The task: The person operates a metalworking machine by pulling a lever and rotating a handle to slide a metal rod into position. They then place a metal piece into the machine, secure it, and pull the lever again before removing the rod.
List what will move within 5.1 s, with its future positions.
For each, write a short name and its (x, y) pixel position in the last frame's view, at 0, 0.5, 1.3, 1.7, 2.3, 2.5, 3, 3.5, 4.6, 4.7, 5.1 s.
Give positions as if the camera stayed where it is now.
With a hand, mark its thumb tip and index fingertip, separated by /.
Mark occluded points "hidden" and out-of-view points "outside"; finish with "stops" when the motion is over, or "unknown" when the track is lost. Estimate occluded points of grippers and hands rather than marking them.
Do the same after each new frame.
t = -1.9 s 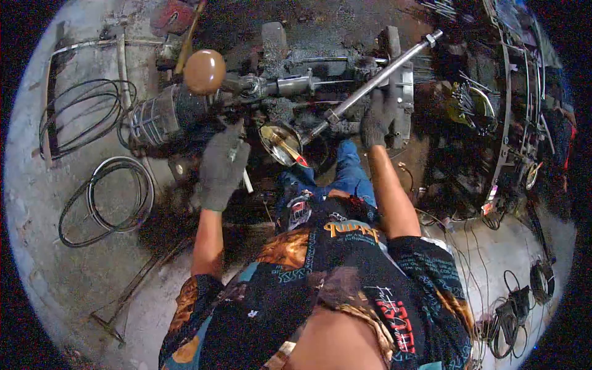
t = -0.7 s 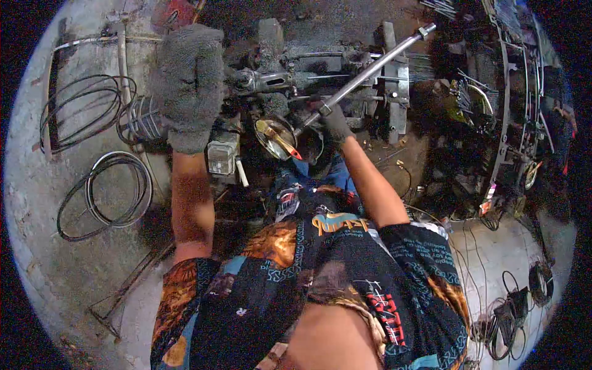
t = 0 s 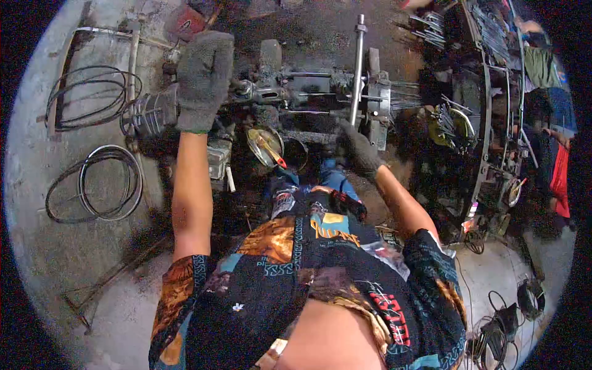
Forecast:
machine lever with round brown knob: (207, 63) (212, 46) (212, 45) (214, 37) (211, 29) (211, 29) (210, 30) (206, 32) (177, 48) (174, 45) (148, 55)
long steel handle bar with end nuts: (357, 83) (346, 89) (340, 87) (336, 99) (330, 95) (337, 95) (336, 89) (335, 89) (341, 83) stops
thin metal rod: (319, 94) (319, 94) (319, 94) (319, 94) (319, 94) (319, 94) (319, 94) (319, 94) (388, 96) (406, 101) (411, 131)
left hand: (228, 48)/(228, 39) (226, 38)/(223, 30) (221, 37)/(219, 36) (230, 33)/(217, 32) (224, 23)/(215, 27) (224, 25)/(214, 30) (219, 26)/(209, 36) (211, 26)/(205, 31) (207, 24)/(197, 12) (205, 23)/(194, 16) (185, 27)/(183, 39)
right hand: (348, 123)/(344, 135) (349, 42)/(353, 42) (338, 103)/(337, 85) (339, 82)/(352, 74) (332, 84)/(334, 68) (331, 87)/(340, 82) (327, 93)/(331, 82) (327, 88)/(334, 84) (399, 87)/(389, 85) (420, 96)/(412, 94) (406, 140)/(406, 137)

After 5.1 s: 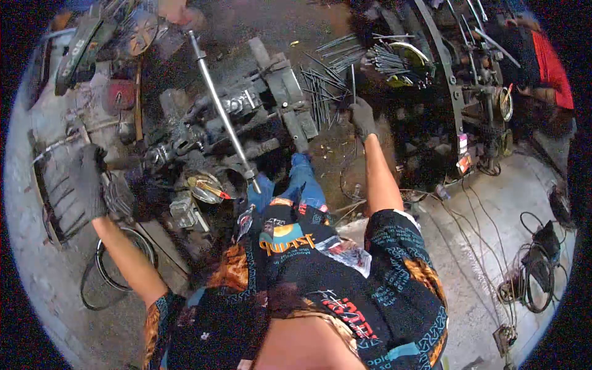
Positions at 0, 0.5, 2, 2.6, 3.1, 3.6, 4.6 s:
machine lever with round brown knob: (91, 168) (83, 168) (76, 174) (79, 172) (85, 162) stops
thin metal rod: (353, 89) (325, 102) hidden hidden hidden hidden hidden
thin metal rod: hidden hidden hidden (399, 78) (307, 96) (285, 89) (251, 100)
left hand: (92, 149)/(98, 153) (77, 155)/(84, 155) (73, 160)/(79, 164) (75, 158)/(83, 160) (87, 141)/(93, 146) (87, 138)/(89, 144) (86, 136)/(85, 138)
right hand: (351, 101)/(351, 98) (330, 109)/(333, 108) (389, 49)/(390, 55) (395, 100)/(390, 96) (337, 102)/(341, 101) (310, 87)/(312, 81) (270, 91)/(268, 83)

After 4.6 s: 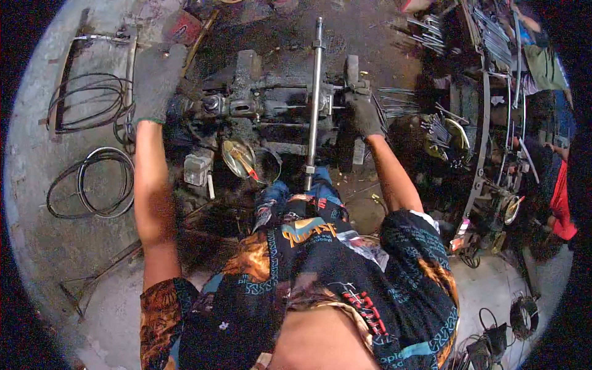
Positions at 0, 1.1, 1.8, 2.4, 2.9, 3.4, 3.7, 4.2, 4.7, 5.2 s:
machine lever with round brown knob: (162, 68) (193, 52) (199, 48) (205, 47) (197, 45) (172, 69) (172, 63) (177, 57) (169, 75) (182, 71)
long steel handle bar with end nuts: (314, 102) (316, 107) (320, 105) (312, 100) (317, 110) (326, 102) (314, 106) (331, 110) stops
thin metal rod: (322, 107) (286, 114) stops
left hand: (179, 47)/(171, 48) (206, 38)/(199, 45) (210, 32)/(206, 39) (217, 32)/(213, 36) (210, 33)/(205, 35) (185, 49)/(183, 53) (186, 50)/(188, 54) (190, 42)/(188, 49) (184, 47)/(180, 52) (196, 44)/(190, 50)
right hand: (345, 110)/(345, 102) (292, 93)/(293, 77) (298, 98)/(299, 78) (287, 129)/(286, 110) (323, 89)/(327, 73) (289, 152)/(281, 151) (266, 122)/(256, 124) (326, 94)/(342, 92) (357, 94)/(365, 93) (261, 112)/(270, 106)

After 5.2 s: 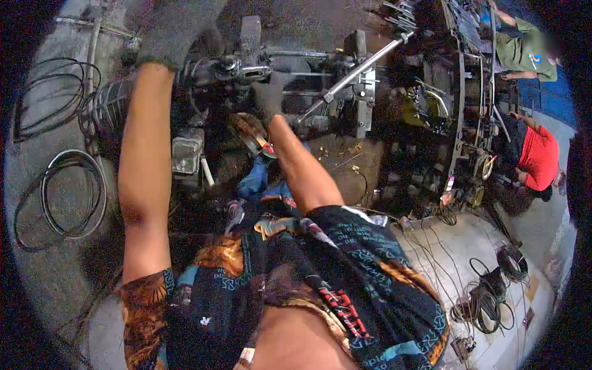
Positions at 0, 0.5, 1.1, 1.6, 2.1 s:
machine lever with round brown knob: (192, 13) (197, 18) (200, 16) (205, 12) (205, 12)
small brush with red-tipped wooden handle: (258, 138) (253, 136) (296, 90) (299, 85) (300, 97)
right hand: (253, 83)/(262, 76) (256, 140)/(266, 132) (294, 103)/(299, 97) (295, 100)/(299, 91) (298, 107)/(303, 98)

